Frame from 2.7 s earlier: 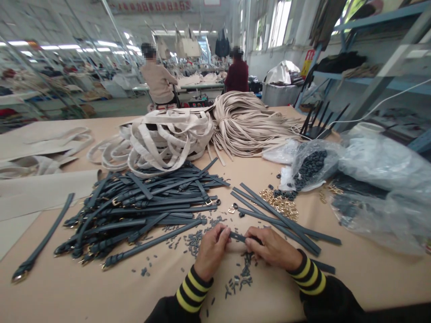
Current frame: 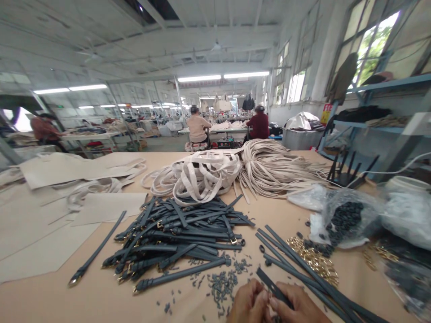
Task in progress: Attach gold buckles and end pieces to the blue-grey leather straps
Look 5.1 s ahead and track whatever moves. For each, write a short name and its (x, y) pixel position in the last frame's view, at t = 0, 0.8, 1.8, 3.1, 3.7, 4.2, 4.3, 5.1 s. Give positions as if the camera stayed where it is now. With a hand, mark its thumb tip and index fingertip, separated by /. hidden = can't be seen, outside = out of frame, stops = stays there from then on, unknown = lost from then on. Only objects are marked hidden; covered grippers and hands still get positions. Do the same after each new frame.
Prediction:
blue-grey leather strap: (286, 303) (297, 307) outside (295, 310) (300, 315) (297, 320) (296, 318) (293, 319)
gold buckle: hidden hidden (263, 302) (276, 316) (274, 317) (274, 311) (275, 306) (271, 299)
left hand: (269, 290)/(266, 304) (257, 281)/(257, 288) (263, 293)/(265, 318) (273, 312)/(277, 319) (279, 313)/(283, 310) (277, 302)/(275, 314) (280, 304)/(277, 316) (271, 296)/(270, 305)
right hand: (270, 298)/(272, 304) (283, 287)/(285, 293) (283, 318)/(279, 319) (284, 310)/(281, 320) (282, 311)/(282, 319) (283, 317)/outside (281, 316)/(281, 322) (281, 305)/(280, 316)

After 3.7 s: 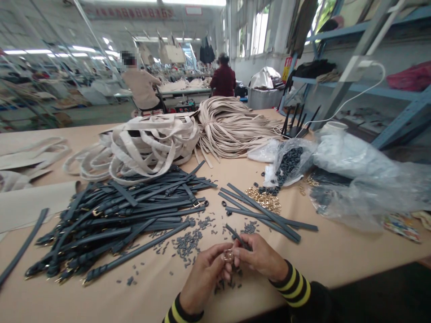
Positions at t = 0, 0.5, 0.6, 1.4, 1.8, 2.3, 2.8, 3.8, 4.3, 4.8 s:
blue-grey leather strap: (248, 248) (246, 251) (245, 251) (242, 252) (242, 258) (247, 249) (255, 263) (259, 268) (222, 250) (219, 275)
gold buckle: (228, 257) (228, 253) (228, 249) (225, 245) (215, 240) (213, 244) (228, 255) (226, 256) (226, 245) (222, 259)
left hand: (230, 253)/(236, 248) (228, 246)/(229, 254) (231, 247)/(230, 255) (224, 244)/(225, 249) (213, 237)/(214, 242) (216, 240)/(214, 244) (230, 251)/(227, 258) (225, 250)/(224, 258) unknown
right hand: (233, 251)/(235, 255) (236, 253)/(236, 258) (235, 253)/(235, 257) (234, 246)/(234, 253) (236, 253)/(233, 257) (239, 247)/(239, 251) (231, 255)/(231, 253) (232, 254)/(231, 256) (227, 251)/(228, 242) (223, 271)/(227, 258)

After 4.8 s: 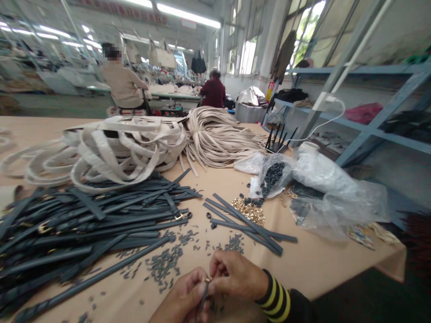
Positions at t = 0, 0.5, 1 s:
blue-grey leather strap: (203, 301) (230, 275) (247, 266)
left hand: (208, 284)/(208, 290) (206, 267)/(200, 275) (211, 269)/(207, 280)
right hand: (208, 295)/(212, 279) (221, 285)/(223, 281) (222, 275)/(222, 277)

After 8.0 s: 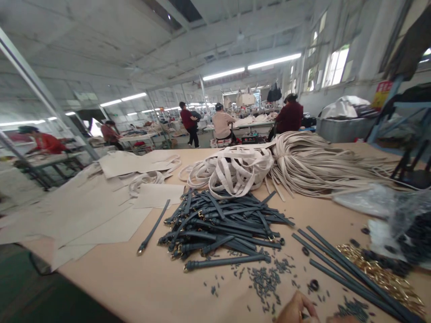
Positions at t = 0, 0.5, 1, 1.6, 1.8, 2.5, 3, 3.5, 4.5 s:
blue-grey leather strap: (357, 293) (357, 293) (407, 309) (351, 314) (353, 319) outside outside (379, 307) outside

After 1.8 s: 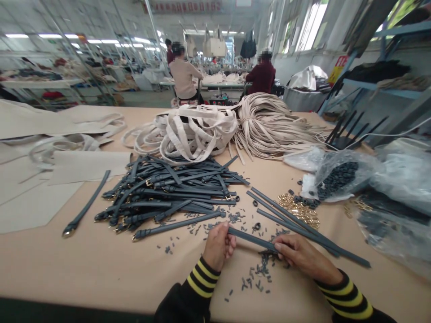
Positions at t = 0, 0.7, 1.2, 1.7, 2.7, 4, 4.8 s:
blue-grey leather strap: (276, 248) (279, 255) (276, 254) (294, 237) (263, 265) (278, 247) (289, 251)
left hand: (228, 220)/(232, 230) (233, 223)/(231, 234) (230, 221)/(232, 232) (266, 256)/(270, 268) (257, 243)/(255, 255) (267, 236)/(267, 241) (278, 247)/(274, 253)
right hand: (274, 245)/(278, 256) (276, 246)/(286, 267) (276, 252)/(282, 263) (302, 222)/(300, 213) (262, 262)/(260, 264) (277, 243)/(279, 247) (287, 252)/(285, 256)

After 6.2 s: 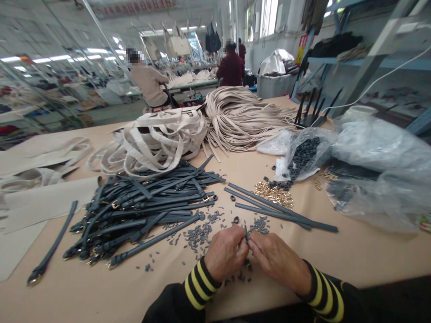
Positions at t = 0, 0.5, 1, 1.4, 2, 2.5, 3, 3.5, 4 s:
blue-grey leather strap: (248, 240) (254, 249) (250, 251) (298, 255) (307, 262) (286, 253) (256, 244) (262, 243) (279, 211)
dark leather keeper loop: (236, 220) (236, 220) (236, 220) (236, 220) (235, 217) (236, 229) (238, 235) (246, 238) hidden
left hand: (243, 240)/(241, 248) (247, 254)/(251, 255) (244, 250)/(244, 260) (248, 245)/(246, 254) (234, 221)/(237, 223) (236, 228)/(232, 232) (243, 236)/(237, 233) (236, 229)/(236, 237) (254, 200)/(256, 201)
right hand: (251, 242)/(252, 252) (256, 253)/(260, 268) (254, 251)/(261, 260) (257, 254)/(261, 258) (259, 233)/(263, 244) (253, 233)/(255, 244) (248, 239)/(252, 248) (247, 240)/(249, 246) (271, 206)/(272, 211)

